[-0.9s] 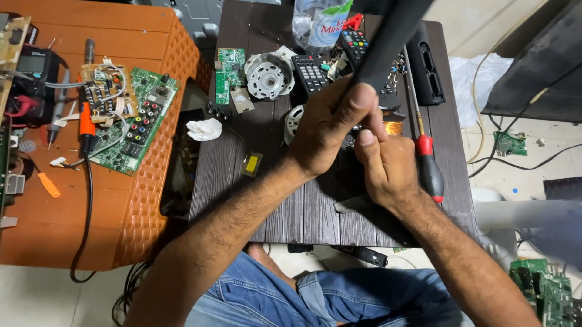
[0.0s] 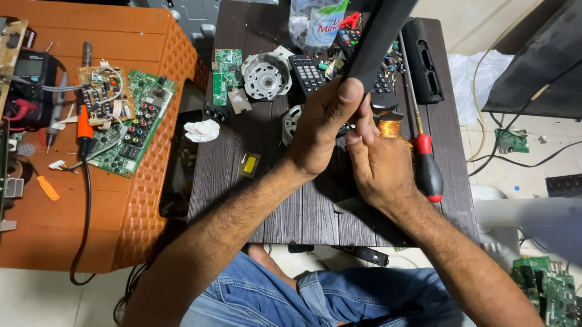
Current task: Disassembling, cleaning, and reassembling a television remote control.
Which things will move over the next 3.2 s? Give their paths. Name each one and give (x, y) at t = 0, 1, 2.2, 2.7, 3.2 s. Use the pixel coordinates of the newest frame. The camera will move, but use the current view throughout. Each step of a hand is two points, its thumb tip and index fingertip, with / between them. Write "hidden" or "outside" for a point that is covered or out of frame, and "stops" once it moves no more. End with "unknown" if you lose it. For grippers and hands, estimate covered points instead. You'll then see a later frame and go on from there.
long black remote control: (371, 50) (352, 49) (354, 54) (362, 65) (345, 65)
small paintbrush with orange handle: hidden hidden (386, 158) (381, 165) (375, 165)
left hand: (354, 87)/(367, 115) (331, 71)/(365, 109) (330, 85)/(362, 98) (338, 106)/(344, 105) (324, 85)/(336, 103)
right hand: (354, 134)/(360, 158) (350, 134)/(353, 153) (398, 194)/(383, 215) (405, 207)/(379, 217) (399, 200)/(376, 217)

